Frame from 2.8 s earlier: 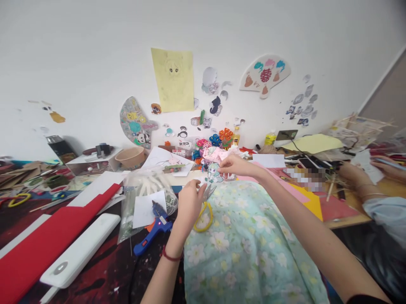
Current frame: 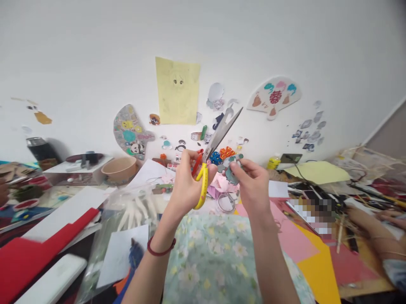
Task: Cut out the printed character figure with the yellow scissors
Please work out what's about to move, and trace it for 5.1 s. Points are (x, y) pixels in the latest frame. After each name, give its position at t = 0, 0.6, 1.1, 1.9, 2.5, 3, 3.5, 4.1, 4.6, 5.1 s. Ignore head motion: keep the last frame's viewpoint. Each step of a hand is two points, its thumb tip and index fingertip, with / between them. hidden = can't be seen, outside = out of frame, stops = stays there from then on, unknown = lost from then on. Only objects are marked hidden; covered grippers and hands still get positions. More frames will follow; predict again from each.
yellow and red handled scissors: (206, 159) (220, 161) (225, 163) (228, 164) (229, 164) (229, 165) (228, 167) (230, 169) stops
printed green-haired character cutout: (232, 169) (249, 160) (248, 163) (251, 163) (251, 164) (254, 165) (257, 165) (262, 166) stops
left hand: (214, 169)/(202, 163) (223, 169)/(215, 158) (231, 171)/(218, 161) (236, 172)/(222, 162) (234, 172)/(222, 164) (232, 173)/(221, 166) (233, 174)/(219, 165) (230, 174)/(221, 168) (229, 176)/(220, 170) (230, 175)/(218, 174)
right hand: (229, 164)/(231, 166) (246, 151)/(249, 160) (247, 155)/(251, 161) (251, 155)/(251, 161) (251, 156)/(254, 163) (252, 158)/(257, 166) (253, 160)/(260, 167) (258, 162)/(263, 169) (259, 164)/(265, 169) (260, 165)/(270, 170)

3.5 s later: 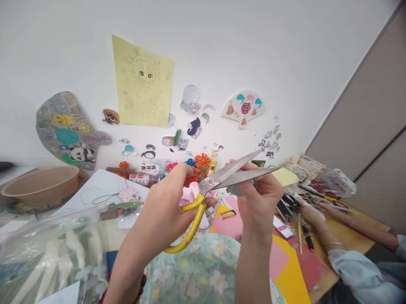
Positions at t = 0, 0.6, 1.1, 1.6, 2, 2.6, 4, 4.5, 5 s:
yellow and red handled scissors: (206, 187) (207, 189) (208, 191) (207, 192) (191, 171) (198, 173) (209, 182) (209, 185) (207, 188)
printed green-haired character cutout: (241, 182) (247, 185) (249, 186) (249, 186) (240, 181) (236, 178) (241, 180) (244, 181) (249, 185)
left hand: (211, 194)/(194, 183) (208, 195)/(195, 188) (205, 197)/(195, 191) (207, 197)/(192, 197) (196, 179)/(177, 185) (203, 187)/(191, 171) (217, 192)/(202, 180) (212, 195)/(198, 185) (210, 194)/(192, 188)
right hand: (237, 176)/(244, 185) (242, 179)/(248, 188) (244, 183)/(251, 189) (244, 183)/(256, 190) (238, 175)/(247, 185) (235, 170)/(240, 180) (240, 172)/(245, 178) (244, 176)/(250, 182) (246, 177)/(255, 185)

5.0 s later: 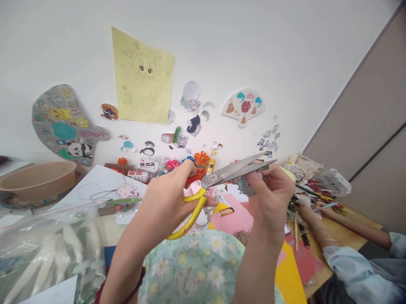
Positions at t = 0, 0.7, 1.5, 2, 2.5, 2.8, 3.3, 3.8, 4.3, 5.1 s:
yellow and red handled scissors: (207, 182) (204, 174) (189, 165) (176, 158) (185, 164) (175, 159) (164, 157) (181, 160) (185, 165) (214, 176)
printed green-haired character cutout: (249, 180) (242, 177) (219, 187) (218, 163) (214, 169) (213, 165) (218, 161) (219, 163) (220, 178) (260, 169)
left hand: (210, 189)/(192, 183) (215, 186)/(195, 172) (210, 177)/(187, 170) (204, 171)/(184, 165) (204, 178)/(185, 169) (201, 173)/(179, 165) (189, 158)/(176, 162) (202, 175)/(183, 167) (205, 172)/(183, 168) (221, 184)/(204, 171)
right hand: (246, 171)/(254, 180) (239, 166)/(245, 178) (209, 189)/(212, 180) (222, 165)/(223, 168) (218, 170)/(222, 174) (213, 175)/(218, 173) (213, 176)/(213, 175) (210, 180)/(208, 174) (207, 182)/(212, 184) (248, 161)/(248, 150)

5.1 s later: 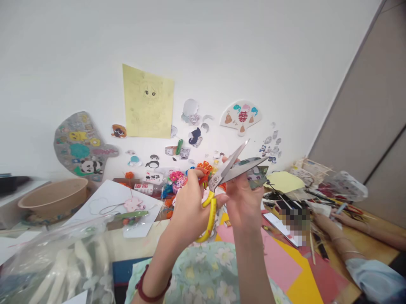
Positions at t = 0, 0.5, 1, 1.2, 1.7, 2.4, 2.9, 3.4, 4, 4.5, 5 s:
yellow and red handled scissors: (214, 183) (213, 183) (212, 183) (212, 184) (214, 185) (215, 186) (201, 176) (209, 181) (211, 183) stops
left hand: (220, 191)/(205, 180) (220, 189)/(204, 179) (222, 188)/(204, 181) (222, 188)/(204, 182) (221, 190)/(204, 185) (222, 191)/(202, 192) (208, 184)/(197, 183) (217, 191)/(202, 181) (222, 189)/(202, 182) (224, 187)/(203, 184) (220, 190)/(197, 191)
right hand: (240, 168)/(241, 158) (234, 169)/(234, 163) (233, 170)/(232, 163) (233, 170)/(233, 163) (236, 171)/(238, 166) (244, 173)/(252, 164) (239, 169)/(244, 164) (235, 170)/(241, 157) (235, 171)/(238, 168) (237, 171)/(241, 169) (238, 171)/(243, 172)

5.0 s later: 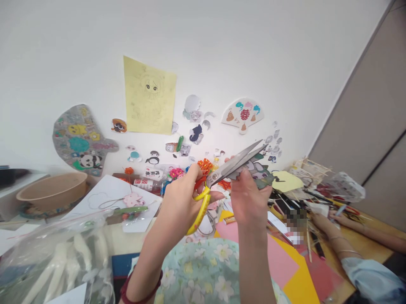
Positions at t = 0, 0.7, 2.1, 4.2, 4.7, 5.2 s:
yellow and red handled scissors: (211, 181) (176, 162) (177, 165) (184, 288) (183, 293) (183, 293)
printed green-haired character cutout: (256, 173) (228, 179) (215, 176) (216, 234) (202, 249) (200, 236)
left hand: (223, 186)/(198, 187) (204, 170)/(190, 173) (209, 174)/(179, 171) outside unknown
right hand: (242, 168)/(246, 169) (215, 187)/(217, 183) (212, 195)/(235, 215) (224, 233)/(221, 224) (210, 245)/(208, 235) (206, 233)/(208, 233)

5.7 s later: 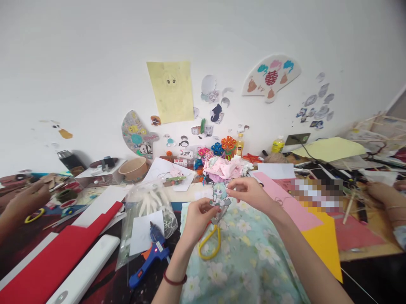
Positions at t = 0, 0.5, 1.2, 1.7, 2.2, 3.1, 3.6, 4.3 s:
left hand: (222, 206)/(219, 210) (220, 206)/(219, 212) (222, 203)/(222, 202) (220, 202)/(221, 203) (220, 201)/(220, 203) (222, 203)/(222, 206) stops
right hand: (226, 192)/(228, 193) (223, 203)/(223, 193) (219, 206)/(222, 208) (218, 204)/(220, 205) (220, 202)/(224, 205) (219, 205)/(221, 207) (218, 205)/(220, 206) (220, 207)/(222, 209)

